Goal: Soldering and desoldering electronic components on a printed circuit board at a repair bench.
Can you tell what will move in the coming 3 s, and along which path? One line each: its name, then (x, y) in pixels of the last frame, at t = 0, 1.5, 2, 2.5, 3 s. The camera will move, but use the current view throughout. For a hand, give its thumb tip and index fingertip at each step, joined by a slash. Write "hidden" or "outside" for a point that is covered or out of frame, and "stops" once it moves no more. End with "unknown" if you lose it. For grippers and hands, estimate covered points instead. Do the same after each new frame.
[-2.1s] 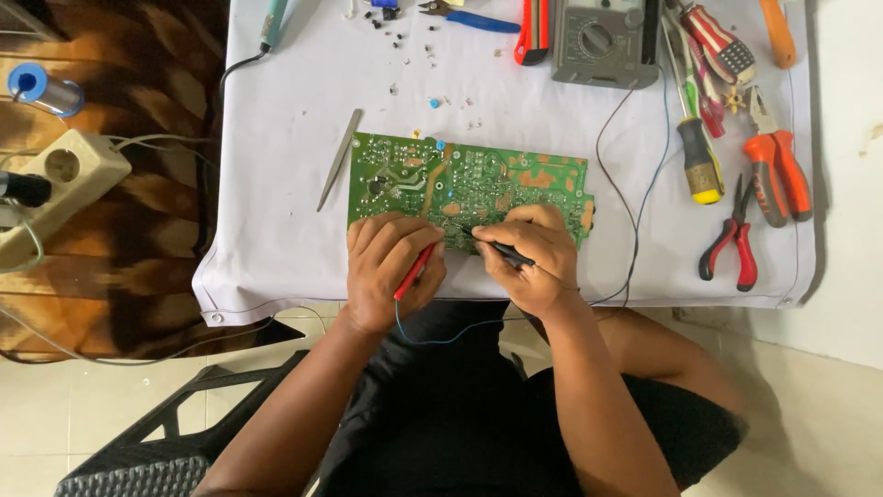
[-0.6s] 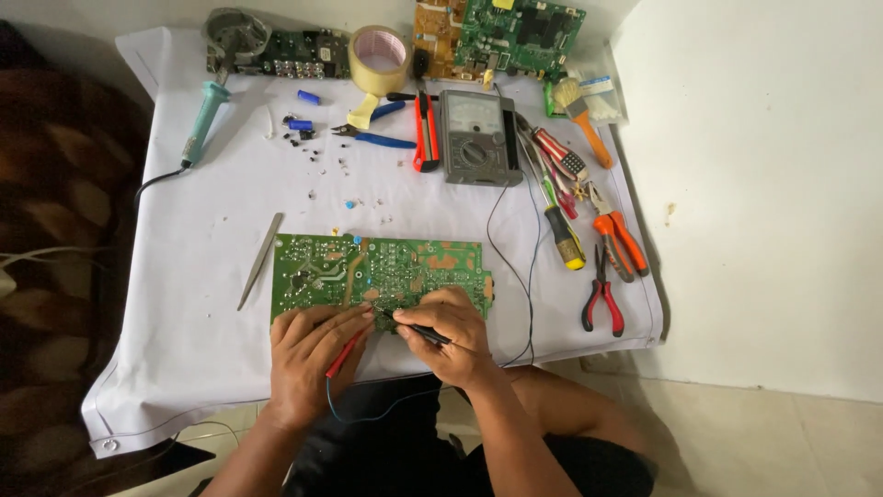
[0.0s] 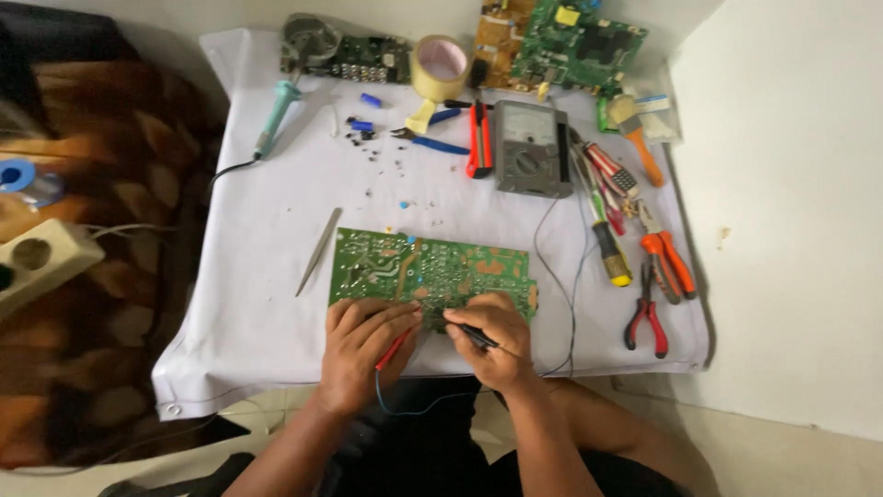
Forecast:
red multimeter probe: (393, 349) (392, 347) (389, 345) (374, 310) hidden
black multimeter probe: (473, 333) (488, 328) (492, 330) (508, 332) (519, 326)
left hand: (416, 325)/(419, 317) (414, 322)/(417, 318) (412, 319)/(415, 313) (376, 291)/(395, 271) (386, 208)/(405, 197)
right hand: (452, 324)/(447, 313) (466, 320)/(464, 313) (468, 319)/(466, 312) (487, 319)/(485, 306) (504, 313)/(506, 294)

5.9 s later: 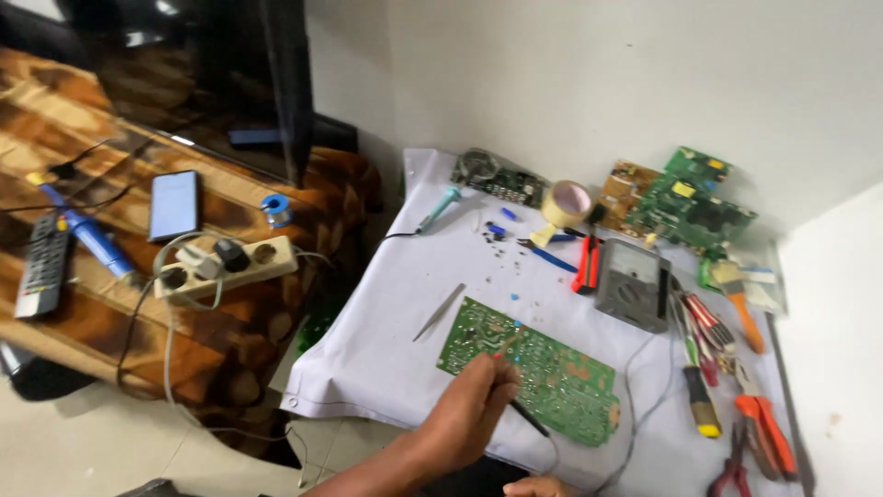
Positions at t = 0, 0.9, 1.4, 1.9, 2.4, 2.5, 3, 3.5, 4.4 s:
red multimeter probe: (498, 360) hidden hidden (530, 482) (669, 291) (606, 272) (577, 276) (585, 269) (576, 272)
black multimeter probe: (528, 417) hidden hidden (546, 469) (685, 262) (663, 261) (588, 259) (585, 251) hidden
left hand: (515, 387)/(511, 391) (513, 452)/(515, 456) (538, 480)/(539, 485) (511, 428)/(513, 434) (512, 210)/(512, 215) (521, 215)/(524, 220) (547, 241)/(551, 248) (554, 260)/(560, 266) (546, 268)/(556, 272)
right hand: outside/(514, 481) (547, 484)/(537, 468) (517, 491)/(532, 466) (525, 489)/(544, 451) (663, 292)/(678, 266) (599, 275)/(603, 256) (572, 275)/(577, 251) (574, 273)/(579, 250) (561, 276)/(572, 252)

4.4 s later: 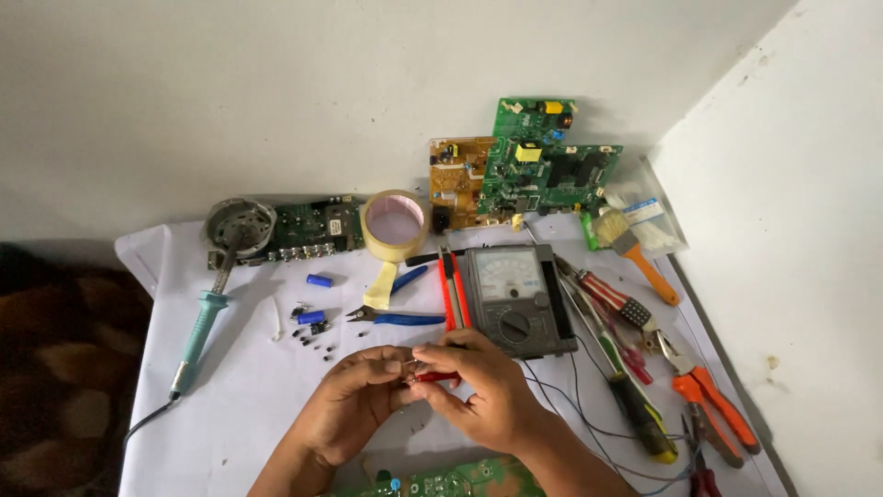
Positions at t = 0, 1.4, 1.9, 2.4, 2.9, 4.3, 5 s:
left hand: (398, 368)/(415, 363) (379, 348)/(386, 360) (380, 349)/(381, 362) (383, 352)/(390, 359) (382, 355)/(388, 362) (380, 352)/(390, 363) (397, 351)/(411, 354)
right hand: (418, 390)/(418, 350) (422, 389)/(415, 377) (426, 386)/(417, 373) (426, 381)/(416, 355) (420, 390)/(415, 354) (427, 386)/(418, 372) (431, 378)/(422, 352)

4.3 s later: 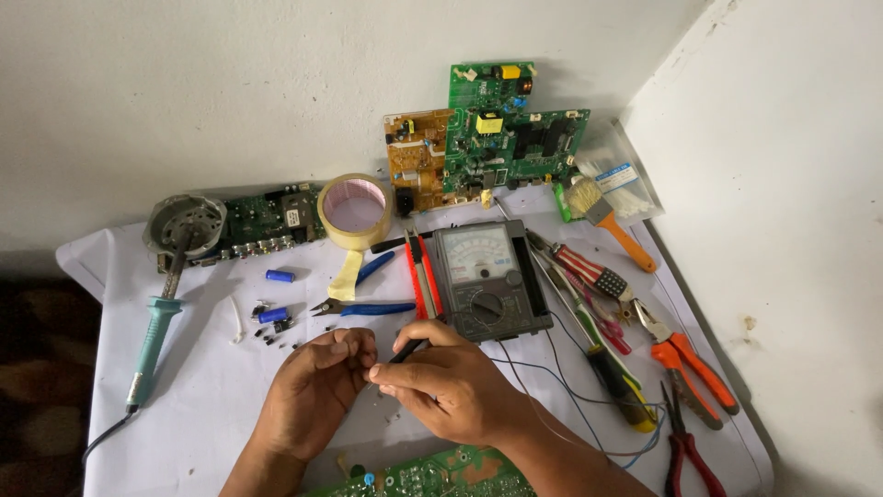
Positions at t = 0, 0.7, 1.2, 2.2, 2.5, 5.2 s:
left hand: (342, 348)/(354, 358) (359, 345)/(374, 347) (365, 346)/(381, 343) (371, 347)/(386, 348) (371, 349)/(384, 351) (352, 310)/(364, 314)
right hand: (388, 381)/(375, 369) (392, 373)/(379, 347) (376, 368)/(365, 338) (376, 360)/(369, 339) (383, 359)/(375, 337) unknown

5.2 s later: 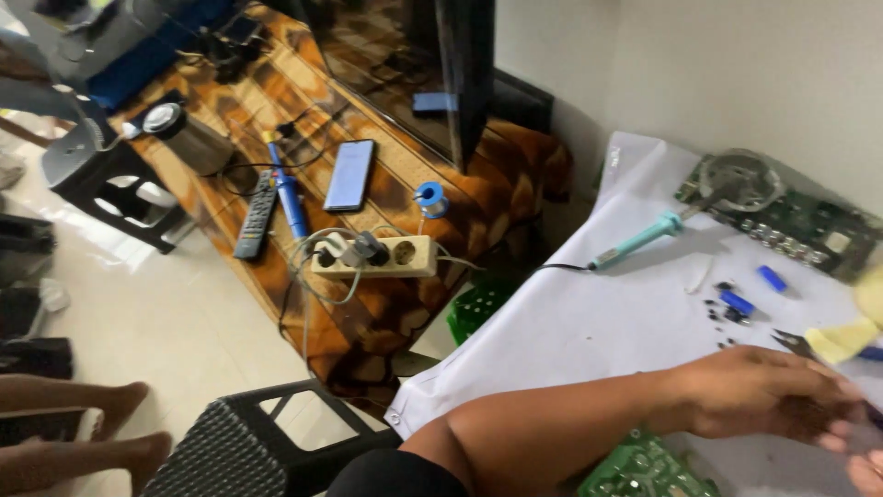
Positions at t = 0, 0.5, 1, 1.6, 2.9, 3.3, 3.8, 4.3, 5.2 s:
left hand: (838, 384)/(857, 402) (827, 396)/(824, 401) (834, 404)/(833, 410) (840, 423)/(835, 398) (842, 420)/(836, 402) (840, 420)/(834, 403) (842, 421)/(836, 404) (843, 419)/(847, 406) (881, 486)/outside

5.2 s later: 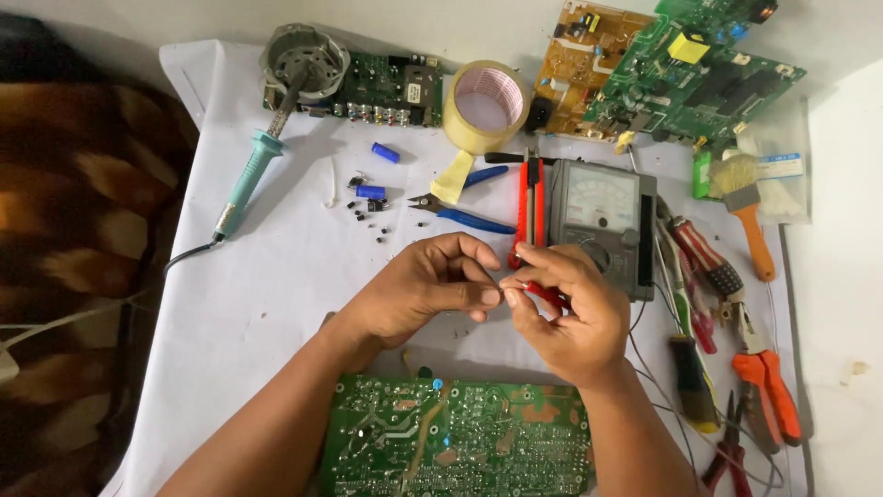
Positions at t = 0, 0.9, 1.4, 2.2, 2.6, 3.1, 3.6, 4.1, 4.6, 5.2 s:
red multimeter probe: (545, 294) (541, 292) (539, 298) (539, 300) (545, 306) (545, 309) (536, 292) (518, 293) stops
black multimeter probe: hidden (520, 262) hidden hidden (525, 272) (533, 278) (525, 260) (511, 267) (509, 274) (508, 277)
tiny electronic component with wire legs: (502, 290) (500, 285) (495, 287) (495, 284) (498, 288) (498, 293) (493, 280) (490, 276) (492, 280) (493, 283)
left hand: (494, 298)/(492, 268) (492, 293)/(492, 260) (489, 288)/(488, 261) (489, 285)/(489, 258) (492, 291)/(490, 262) (495, 297)/(493, 266) (485, 282)/(482, 253) (481, 274)/(478, 245) (484, 279)/(478, 255) (486, 282)/(474, 260)
right hand: (507, 284)/(521, 248) (504, 280)/(515, 247) (493, 288)/(513, 253) (492, 288)/(512, 259) (495, 292)/(522, 258) (498, 298)/(528, 261) (495, 300)/(522, 243) (504, 294)/(505, 255) (496, 294)/(503, 261) (500, 289)/(504, 262)

